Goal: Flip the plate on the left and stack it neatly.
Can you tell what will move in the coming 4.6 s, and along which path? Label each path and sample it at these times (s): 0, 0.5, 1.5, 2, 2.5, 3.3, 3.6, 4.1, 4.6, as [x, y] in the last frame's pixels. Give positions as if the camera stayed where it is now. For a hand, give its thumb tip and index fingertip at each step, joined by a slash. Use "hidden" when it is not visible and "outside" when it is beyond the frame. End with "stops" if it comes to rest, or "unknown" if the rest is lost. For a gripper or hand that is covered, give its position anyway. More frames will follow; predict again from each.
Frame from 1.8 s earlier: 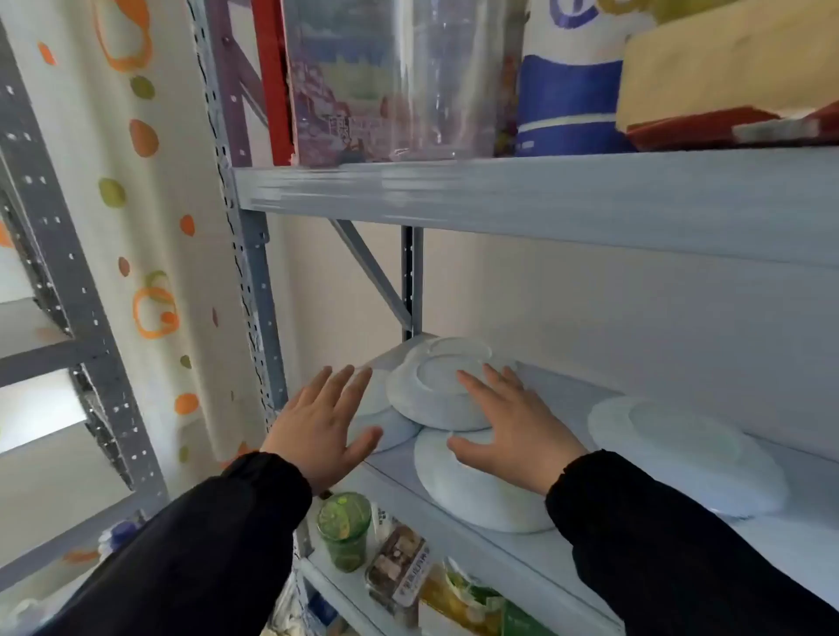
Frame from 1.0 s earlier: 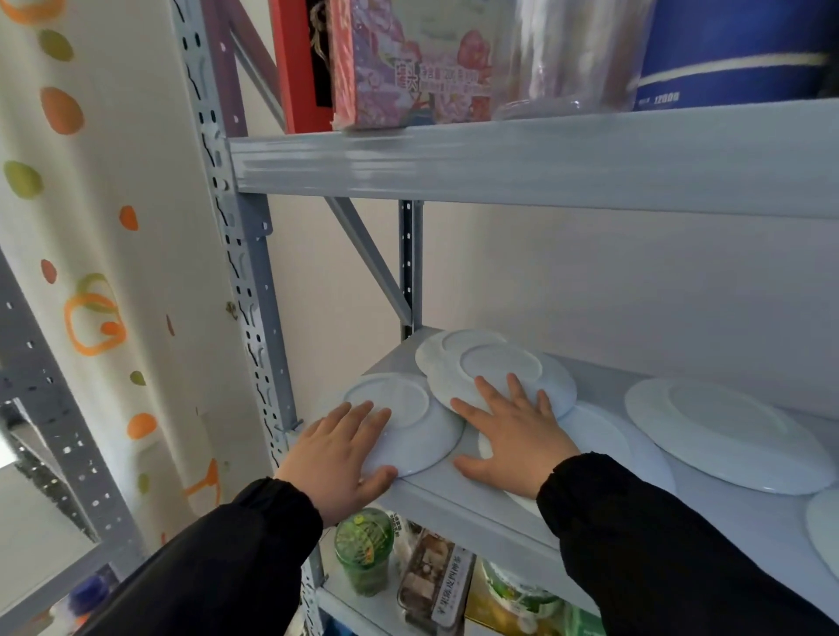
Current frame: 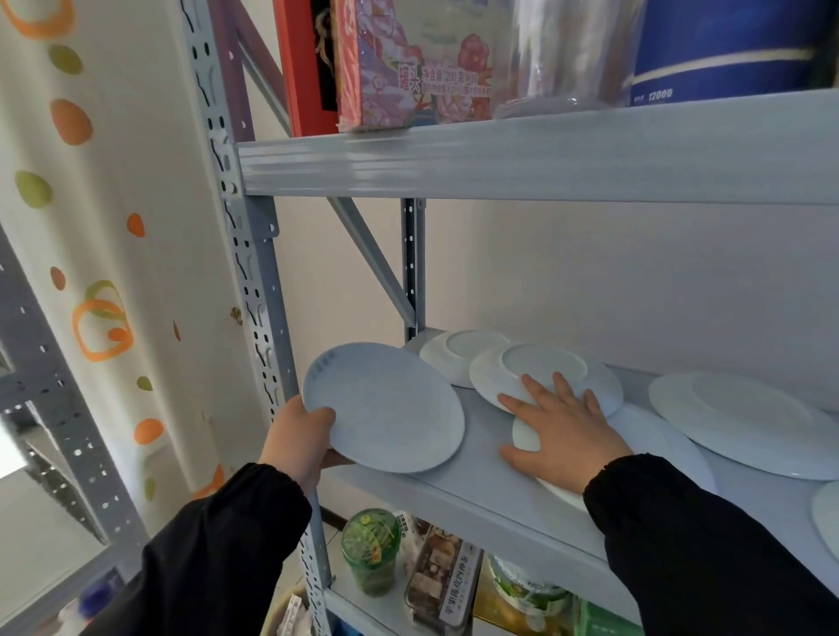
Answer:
pale blue ceramic plate: [384, 407] [396, 408] [423, 405] stops
pale blue ceramic plate: [545, 378] [545, 378] [545, 378] [556, 376] [564, 360] [451, 377] [443, 391] [436, 395] [437, 394]
left hand: [332, 417]/[342, 390] [335, 419]/[309, 379] [390, 432]/[378, 378] [385, 435]/[368, 392] [373, 434]/[358, 394] [353, 428]/[338, 388] [353, 432]/[338, 391] [347, 437]/[333, 393] [364, 435]/[350, 392]
right hand: [502, 443]/[502, 388] [503, 443]/[502, 388] [504, 428]/[507, 378] [526, 409]/[509, 381] [573, 369]/[532, 327] [508, 376]/[497, 341] [499, 387]/[501, 342] [496, 389]/[487, 346] [472, 375]/[491, 332]

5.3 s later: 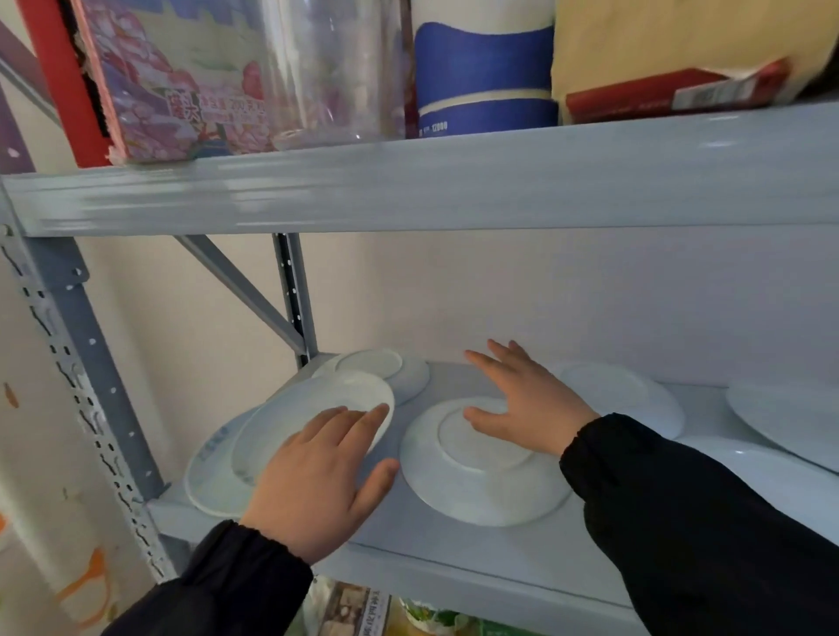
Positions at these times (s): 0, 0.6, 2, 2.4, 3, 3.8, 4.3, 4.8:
pale blue ceramic plate: [374, 371] [369, 360] [405, 332] [337, 311] [251, 430] [246, 444] [276, 448] [276, 448]
left hand: [392, 456]/[378, 414] [334, 446]/[312, 392] [352, 427]/[331, 378] [314, 449]/[296, 395] [145, 537]/[144, 484] [194, 539]/[196, 486] [438, 507]/[433, 460] [528, 537]/[495, 465]
right hand: [467, 409]/[467, 347] [393, 393]/[386, 386] [420, 297]/[421, 289] [358, 320]/[348, 307] [260, 468]/[225, 458] [263, 513]/[261, 428] [481, 481]/[475, 402] [563, 489]/[535, 406]

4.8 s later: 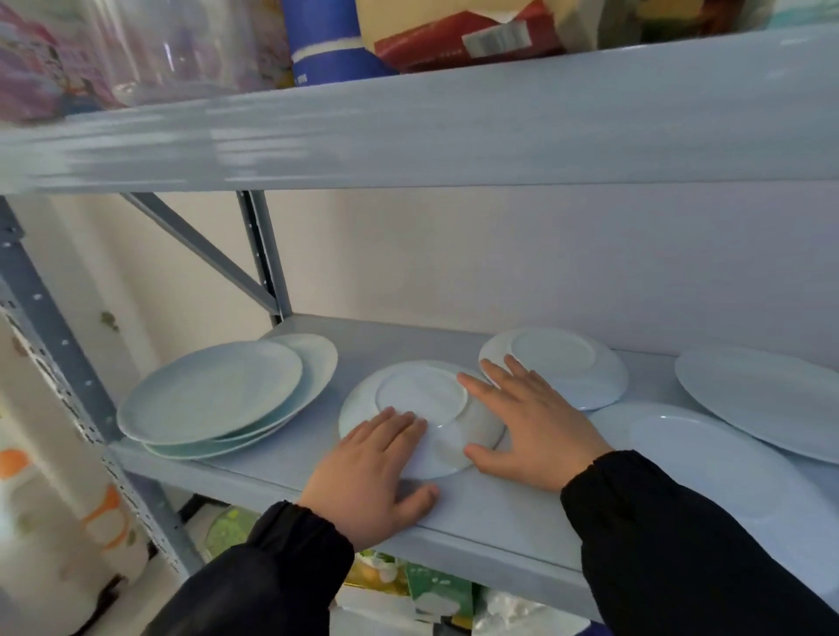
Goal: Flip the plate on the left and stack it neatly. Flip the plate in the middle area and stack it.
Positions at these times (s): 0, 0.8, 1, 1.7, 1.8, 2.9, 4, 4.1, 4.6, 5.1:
pale blue ceramic plate: [422, 413] [411, 469] [405, 450] [277, 306] [259, 313] [263, 363] [252, 369] stops
pale blue ceramic plate: [554, 366] [554, 366] [554, 366] [554, 366] [554, 366] [554, 366] [554, 366] [554, 366] [546, 366] [479, 407]
left hand: [435, 487]/[420, 422] [387, 580]/[416, 494] [369, 546]/[397, 460] [200, 348]/[196, 321] [197, 359]/[187, 331] [238, 388]/[242, 400] [414, 411]/[406, 376] [414, 411]/[406, 379] [413, 419]/[413, 392] [406, 417]/[406, 387]
right hand: [469, 445]/[460, 368] [455, 493]/[418, 403] [456, 491]/[421, 390] [390, 469]/[365, 386] [393, 466]/[363, 389] [401, 462]/[379, 393] [464, 412]/[482, 346] [471, 408]/[490, 347] [482, 399]/[513, 356] [424, 446]/[445, 400]

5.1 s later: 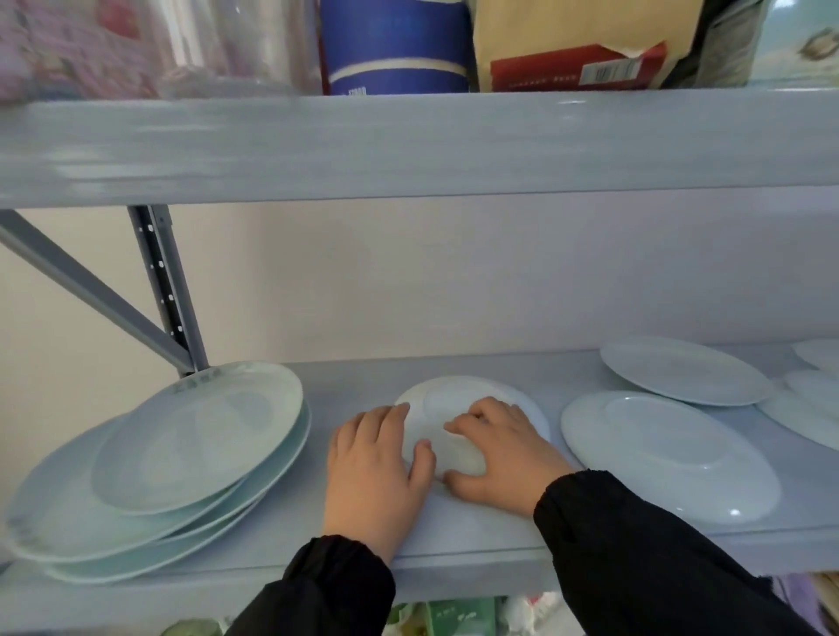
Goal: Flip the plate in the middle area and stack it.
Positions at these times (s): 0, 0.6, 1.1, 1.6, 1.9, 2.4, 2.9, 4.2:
pale blue ceramic plate: [469, 422] [503, 507] [481, 362] [450, 401] [453, 407] [452, 415] [447, 442] [447, 442]
pale blue ceramic plate: [669, 452] [669, 452] [669, 452] [669, 452] [669, 452] [669, 452] [669, 452] [661, 517]
left hand: [421, 444]/[405, 415] [399, 473]/[384, 437] [400, 481]/[385, 445] [403, 480]/[383, 441] [402, 477]/[383, 439] [398, 478]/[383, 440] [401, 476]/[386, 436] [402, 479]/[392, 444]
right hand: [443, 470]/[444, 420] [540, 611]/[506, 514] [546, 357]/[530, 361] [517, 402]/[508, 373] [452, 428]/[454, 440] [450, 428]/[460, 429] [503, 480]/[501, 427] [660, 567]/[604, 492]

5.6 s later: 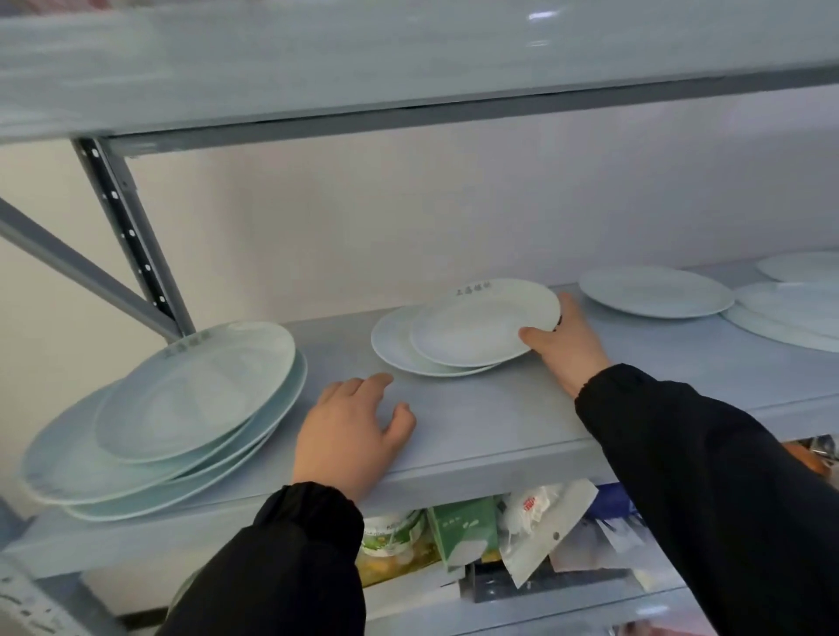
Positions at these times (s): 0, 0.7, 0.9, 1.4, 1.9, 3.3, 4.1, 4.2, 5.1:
pale blue ceramic plate: [485, 323] [481, 325] [481, 325] [473, 329] [474, 327] [514, 321] stops
pale blue ceramic plate: [655, 291] [655, 291] [655, 291] [655, 291] [655, 291] [655, 291] [664, 288] [662, 288] [680, 361]
left hand: [398, 402]/[386, 373] [396, 402]/[383, 373] [396, 401]/[384, 372] [396, 402]/[384, 372] [396, 398]/[385, 367] [478, 343]/[483, 311] [691, 333]/[678, 294] [688, 337]/[672, 302] [749, 421]/[703, 396]
right hand: [522, 330]/[537, 300] [525, 333]/[532, 300] [525, 331]/[534, 300] [524, 340]/[520, 314] [532, 330]/[532, 308] [758, 337]/[750, 285] [745, 341]/[744, 289] [744, 343]/[739, 291] [780, 339]/[735, 297]

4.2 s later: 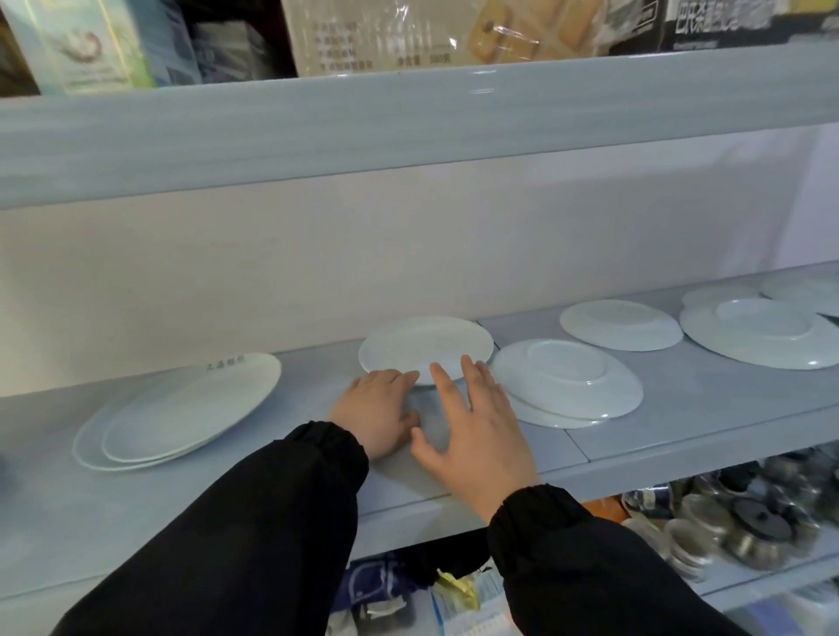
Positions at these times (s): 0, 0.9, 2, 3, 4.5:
pale blue ceramic plate: [426, 349] [360, 447] [73, 412] [112, 414] [104, 411]
left hand: [412, 410]/[414, 369] [364, 530]/[359, 492] [44, 483]/[89, 439] [105, 466]/[116, 451] [391, 418]/[381, 429]
right hand: [418, 428]/[437, 367] [415, 433]/[426, 375] [246, 457]/[265, 397] [250, 466]/[264, 414] [439, 437]/[447, 452]

